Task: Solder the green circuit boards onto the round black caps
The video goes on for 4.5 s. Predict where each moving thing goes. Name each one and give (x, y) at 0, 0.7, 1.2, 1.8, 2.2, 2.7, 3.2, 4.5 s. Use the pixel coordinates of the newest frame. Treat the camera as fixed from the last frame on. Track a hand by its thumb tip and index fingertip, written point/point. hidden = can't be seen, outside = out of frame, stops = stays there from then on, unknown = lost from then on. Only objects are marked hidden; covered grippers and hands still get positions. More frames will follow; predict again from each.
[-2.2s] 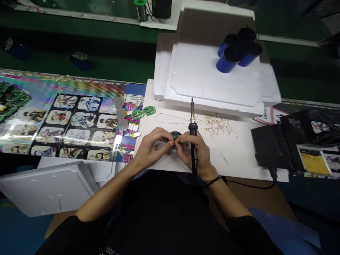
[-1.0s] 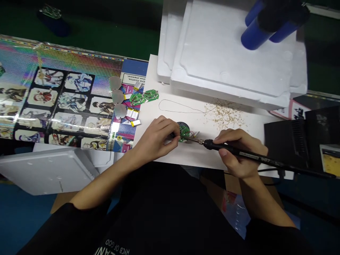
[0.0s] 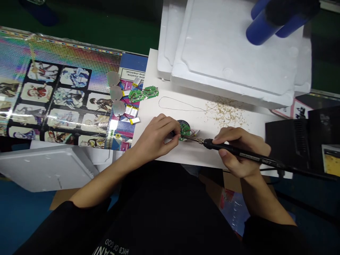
black soldering iron: (216, 145) (232, 147) (222, 142) (205, 131) (202, 129) (234, 146) (211, 171) (215, 176)
left hand: (176, 133)/(178, 137) (176, 133)/(178, 137) (177, 134)/(179, 137) (180, 136)/(181, 135) (180, 136)/(181, 135) (182, 135)/(181, 135) stops
right hand: (216, 148)/(215, 143) (235, 150)/(236, 143) (224, 145)/(221, 136) (189, 142)/(188, 136) (186, 138)/(185, 135) (234, 163)/(239, 143) (207, 175)/(211, 168) (212, 177)/(216, 170)

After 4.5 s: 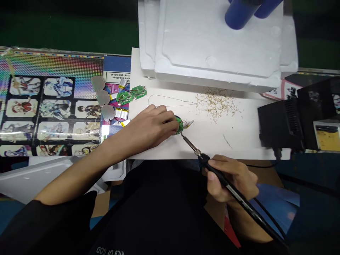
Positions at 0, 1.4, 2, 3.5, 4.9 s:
black soldering iron: (210, 166) (216, 126) (221, 128) (203, 105) (216, 125)
green circuit board: (179, 125) (56, 7) hidden hidden hidden
round black cap with blue body: (177, 123) (71, 24) hidden hidden hidden
green circuit board: (139, 92) (139, 92) (139, 92) (160, 110) (182, 118)
green circuit board: (124, 97) (124, 97) (124, 97) (130, 111) (132, 92)
left hand: (175, 128)/(172, 130) (87, 35)/(61, 29) outside (144, 113)/(134, 109) (179, 116)/(179, 118)
right hand: (208, 168)/(210, 161) (215, 129)/(215, 124) (217, 132)/(220, 127) (171, 124)/(181, 112) (179, 135)/(200, 128)

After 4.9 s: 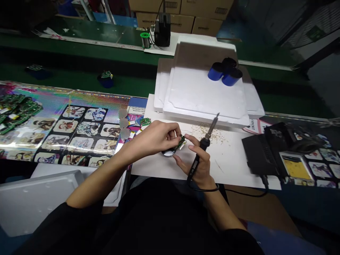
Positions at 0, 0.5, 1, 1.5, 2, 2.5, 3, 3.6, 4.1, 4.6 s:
black soldering iron: (202, 148) (217, 142) (207, 149) (192, 150) (190, 146) (194, 141) (195, 141) (193, 145) (216, 150) (201, 158)
green circuit board: (180, 142) (191, 145) (189, 151) (178, 152) (176, 152) (175, 151) (175, 151) (176, 150) (178, 151) (178, 152)
round black cap with blue body: (168, 151) (169, 149) (172, 148) (175, 148) stops
left hand: (177, 140)/(178, 141) (168, 146)/(170, 135) (177, 157)/(171, 137) (176, 147)/(175, 149) (175, 146)/(173, 147) (176, 148)/(175, 148) (176, 148)/(175, 149) (174, 149)/(173, 151) (172, 152)/(173, 154) (171, 152)/(171, 154)
right hand: (177, 155)/(190, 148) (186, 155)/(204, 146) (186, 160)/(195, 151) (178, 160)/(181, 151) (176, 158)/(178, 151) (178, 149)/(183, 146) (179, 150)/(184, 146) (180, 153)/(183, 149) (216, 156)/(218, 147) (200, 159)/(200, 155)

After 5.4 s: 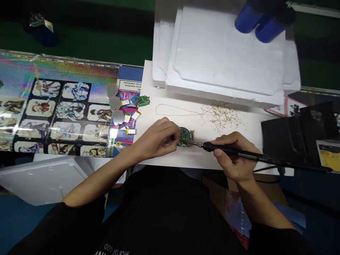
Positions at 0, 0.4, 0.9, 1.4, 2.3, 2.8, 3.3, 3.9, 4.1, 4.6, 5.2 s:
black soldering iron: (215, 148) (214, 148) (218, 149) (220, 142) (221, 144) (224, 171) (215, 166) (216, 165) (216, 165) (225, 170) (254, 152)
left hand: (176, 140)/(177, 143) (176, 140)/(177, 143) (175, 139)/(177, 143) (177, 139)/(177, 143) (182, 139)/(183, 139) (181, 138)/(182, 139) (183, 138)/(181, 139) (183, 138)/(181, 139) (183, 138)/(181, 139) (182, 137)/(181, 139) (181, 141)/(182, 139)
right hand: (212, 148)/(212, 144) (212, 147)/(212, 144) (216, 149)/(217, 145) (199, 150)/(205, 142) (211, 159)/(209, 141) (222, 166)/(227, 166) (214, 161)/(217, 164) (216, 158)/(217, 167) (215, 159)/(216, 167) (225, 164)/(225, 170) (254, 154)/(257, 150)

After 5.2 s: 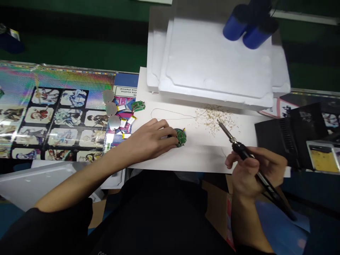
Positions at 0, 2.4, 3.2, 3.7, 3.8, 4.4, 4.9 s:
black soldering iron: (244, 154) (222, 145) (218, 145) (217, 131) (219, 132) (252, 148) (207, 139)
green circuit board: (181, 137) (52, 25) stops
round black cap with blue body: (179, 137) (59, 38) stops
green circuit board: (139, 106) (139, 106) (144, 111) (177, 124) (179, 126) (208, 146) (185, 142)
round black cap with blue body: (236, 23) (170, 145) (169, 146) (169, 146) (169, 146) (168, 138) (173, 140)
left hand: (175, 144)/(176, 143) (167, 155)/(166, 148) (143, 107)/(140, 98) (173, 130)/(159, 129) (178, 133)/(164, 132) (175, 150)/(175, 123) (178, 150)/(175, 127)
right hand: (244, 156)/(248, 151) (215, 152)/(209, 143) (187, 151)/(196, 147) (169, 144)/(191, 136) (172, 144)/(193, 136) (199, 156)/(229, 149) (185, 150)/(191, 140)

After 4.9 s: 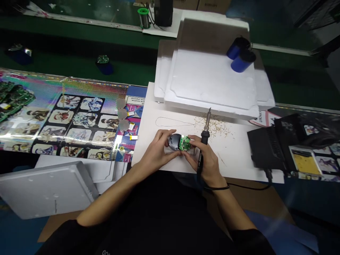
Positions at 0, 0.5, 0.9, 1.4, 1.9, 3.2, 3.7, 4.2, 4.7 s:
black soldering iron: (204, 141) (193, 141) (199, 139) (195, 133) (193, 136) (203, 149) (202, 149) (207, 148) (197, 142)
green circuit board: (185, 144) (178, 144) stops
left hand: (179, 151)/(177, 131) (175, 140)/(174, 141) (177, 141)/(175, 142) (175, 144)/(175, 143) (176, 143)/(175, 144) (172, 144)/(172, 147) stops
right hand: (185, 152)/(190, 141) (178, 150)/(180, 142) (182, 148)/(183, 143) (178, 143)/(182, 138) (179, 145)/(180, 142) (202, 151)/(202, 145) (202, 151)/(200, 144) (208, 148)/(208, 140) (186, 152)/(185, 143)

